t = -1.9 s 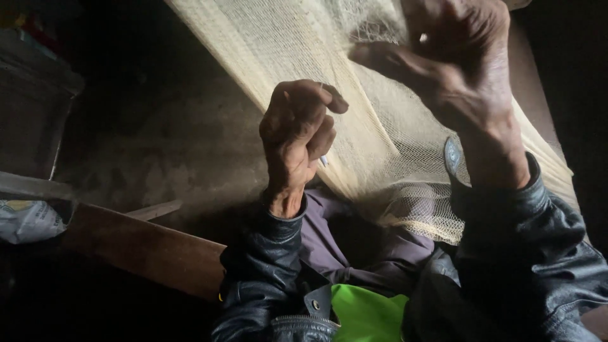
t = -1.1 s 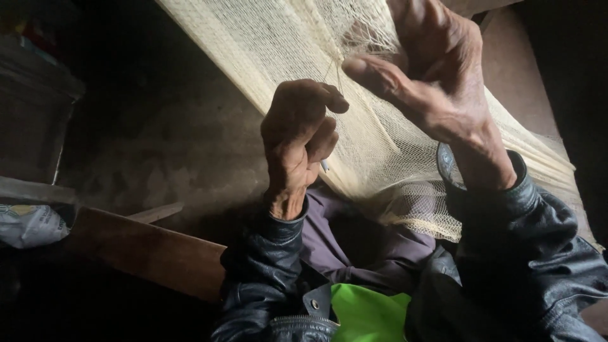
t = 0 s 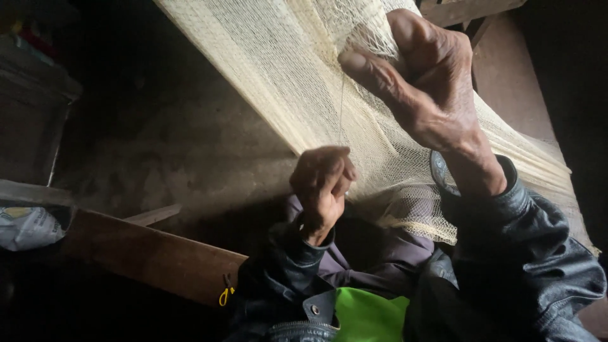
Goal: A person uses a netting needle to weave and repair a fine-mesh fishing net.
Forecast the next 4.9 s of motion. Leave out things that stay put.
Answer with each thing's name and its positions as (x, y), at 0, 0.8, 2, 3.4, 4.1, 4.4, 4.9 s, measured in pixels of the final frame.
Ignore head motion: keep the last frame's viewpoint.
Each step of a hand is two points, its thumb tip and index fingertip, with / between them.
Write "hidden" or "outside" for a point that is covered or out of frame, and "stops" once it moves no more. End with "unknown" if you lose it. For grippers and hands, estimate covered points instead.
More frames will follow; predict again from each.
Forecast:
cream fine-mesh fishing net: (337, 95) (337, 99) (355, 86) (335, 99) (357, 91) (359, 83) (351, 87)
netting needle with white thread: (346, 193) (238, 248) (300, 159) (251, 218) (235, 155) (315, 139) (305, 153)
left hand: (337, 161)/(344, 156) (211, 265)/(213, 256) (280, 113)/(282, 106) (248, 184)/(243, 190) (248, 132)/(250, 122) (290, 83)/(295, 66) (290, 119)/(295, 114)
right hand: (348, 55)/(421, 77) (340, 71)/(373, 77) (401, 29)/(376, 40) (423, 4)/(431, 11) (432, 15)/(433, 11) (427, 33)/(430, 23) (428, 28)/(424, 25)

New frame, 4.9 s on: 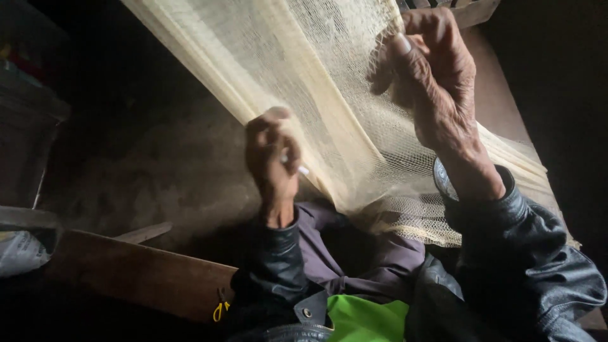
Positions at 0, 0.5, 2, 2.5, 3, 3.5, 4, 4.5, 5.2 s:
cream fine-mesh fishing net: (333, 100) (313, 108) (309, 89) (340, 94) (353, 100) (321, 106) (291, 114) (287, 113) (288, 109)
netting needle with white thread: (293, 163) (222, 188) (392, 115) (433, 89) (442, 81) (458, 48) (444, 36) (491, 12) (446, 125)
left hand: (277, 131)/(282, 126) (208, 160)/(216, 184) (400, 121)/(409, 108) (316, 107)/(304, 90) (332, 86)/(328, 99) (221, 180)/(225, 190) (191, 215)/(201, 222) (168, 216)/(182, 234) (181, 210)/(188, 228)
right hand: (397, 45)/(395, 42) (411, 23)/(406, 15) (417, 137)/(408, 106) (434, 105)/(430, 92) (444, 91)/(435, 86) (461, 49)/(449, 50) (446, 31)/(441, 40) (487, 27)/(469, 40) (464, 130)/(449, 154)

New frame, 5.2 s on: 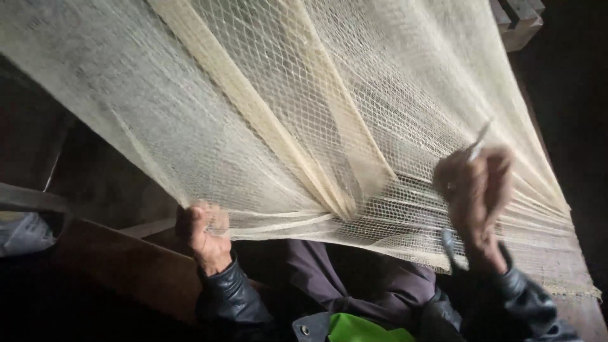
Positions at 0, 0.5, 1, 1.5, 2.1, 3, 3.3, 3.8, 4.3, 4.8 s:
cream fine-mesh fishing net: (313, 119) (319, 120) (330, 121) (359, 120) (386, 117) (397, 118) (403, 107) (401, 99) (414, 91) (414, 91)
netting needle with white thread: (476, 150) (369, 227) (319, 237) (309, 220) (317, 222) (300, 235) (299, 239) (292, 243) (301, 240) (298, 239)
left hand: (199, 209)/(204, 226) (203, 202)/(208, 223) (216, 200)/(219, 212) (240, 189)/(236, 179) (309, 216)/(315, 209) (300, 230)/(303, 219) (300, 235)/(301, 224) (291, 239)/(292, 226) (299, 237)/(301, 227) (298, 233)/(301, 224)
right hand: (494, 158)/(476, 179) (373, 236)/(372, 235) (328, 246)/(328, 246) (318, 229)/(316, 230) (321, 223)/(316, 224) (331, 98)/(349, 82) (343, 89)/(357, 71) (335, 95)/(357, 79) (349, 109)/(365, 90) (391, 121)/(396, 126)

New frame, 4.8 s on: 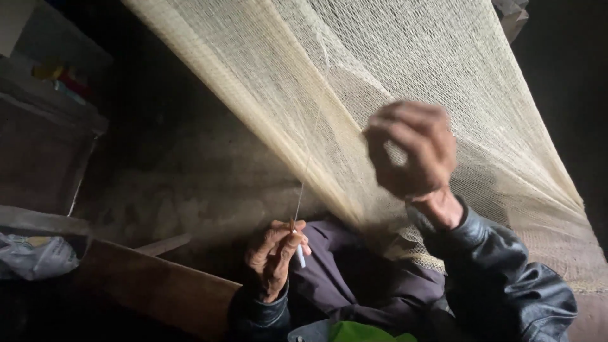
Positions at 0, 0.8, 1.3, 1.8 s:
cream fine-mesh fishing net: (380, 95) (380, 91) (378, 89) (367, 103)
netting needle with white thread: (297, 245) (302, 202) (230, 163) (222, 207)
left hand: (297, 239)/(300, 230) (299, 199)/(304, 187) (226, 172)/(224, 158) (217, 212)/(213, 201)
right hand: (373, 124)/(376, 128) outside (459, 12)/outside (441, 23)/outside

